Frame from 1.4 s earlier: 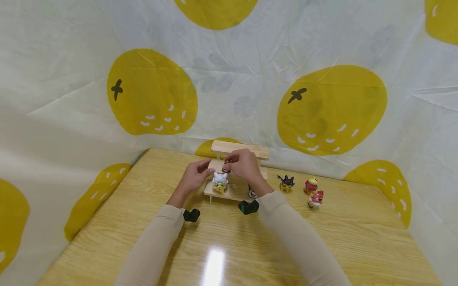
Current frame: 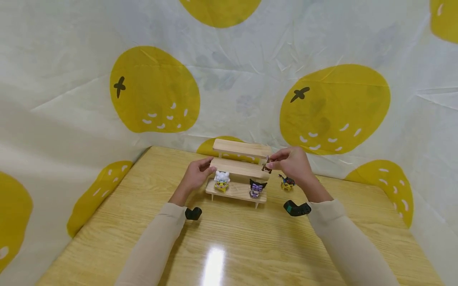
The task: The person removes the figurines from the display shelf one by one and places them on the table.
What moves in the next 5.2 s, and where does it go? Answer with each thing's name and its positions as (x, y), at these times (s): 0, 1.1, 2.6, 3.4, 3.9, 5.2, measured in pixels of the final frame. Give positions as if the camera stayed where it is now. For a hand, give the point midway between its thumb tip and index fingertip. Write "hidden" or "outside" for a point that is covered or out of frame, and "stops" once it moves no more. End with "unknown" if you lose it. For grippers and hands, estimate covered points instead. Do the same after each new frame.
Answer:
small brown figurine: (267, 166) (288, 179) (289, 183) (289, 185) (288, 185) (289, 189)
right hand: (272, 162) (292, 177) (292, 182) (292, 184) (292, 185) (293, 188)

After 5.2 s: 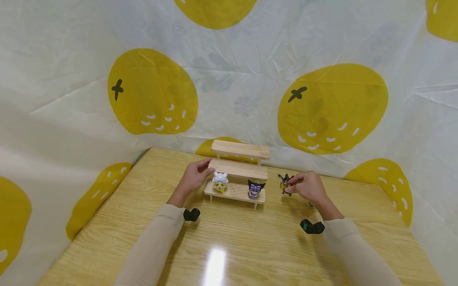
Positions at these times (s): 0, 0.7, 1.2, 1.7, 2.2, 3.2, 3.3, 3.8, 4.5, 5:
right hand: (291, 188) (292, 190) (291, 191) (291, 192) (290, 193) (290, 196) (290, 195) (296, 185) (278, 190) (264, 190)

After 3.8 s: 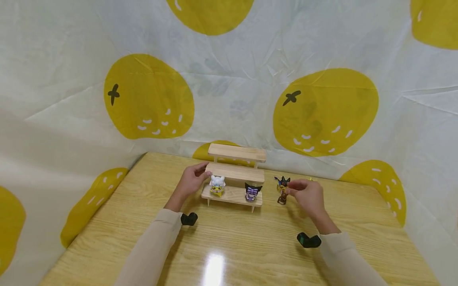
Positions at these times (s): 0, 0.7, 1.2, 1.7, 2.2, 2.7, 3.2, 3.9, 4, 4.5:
purple figurine with black ears: (252, 192) (252, 192) (252, 192) (251, 193) (258, 193) (265, 193) (274, 192) (284, 194) (284, 194) (290, 196)
right hand: (292, 187) (274, 193) (261, 192) (255, 191) (261, 190) (270, 190) (278, 190) (288, 190) (288, 191) (295, 193)

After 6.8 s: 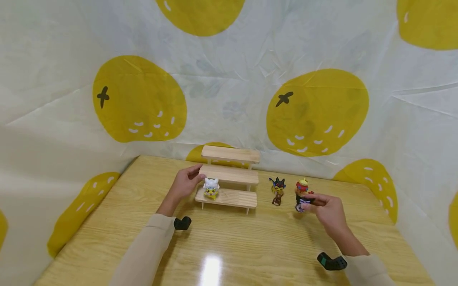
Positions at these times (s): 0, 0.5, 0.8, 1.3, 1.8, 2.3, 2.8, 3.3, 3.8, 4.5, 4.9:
purple figurine with black ears: (303, 203) (304, 204) (305, 204) (306, 206) (307, 207) (308, 208) (308, 209) (310, 210) stops
right hand: (307, 200) (309, 202) (310, 202) (311, 203) (312, 204) (314, 206) (315, 207) (317, 208) (317, 208) (316, 210) (317, 212)

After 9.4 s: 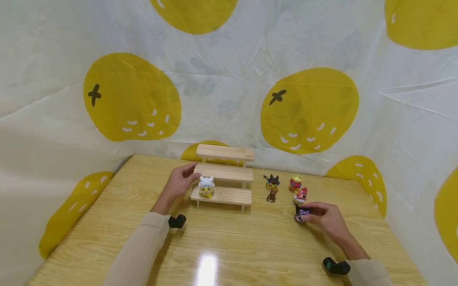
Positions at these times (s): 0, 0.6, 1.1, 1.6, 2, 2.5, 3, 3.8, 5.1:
right hand: (307, 213) (315, 205) (307, 195) (278, 198) (260, 195) (246, 194) (233, 192) (218, 190) (207, 183)

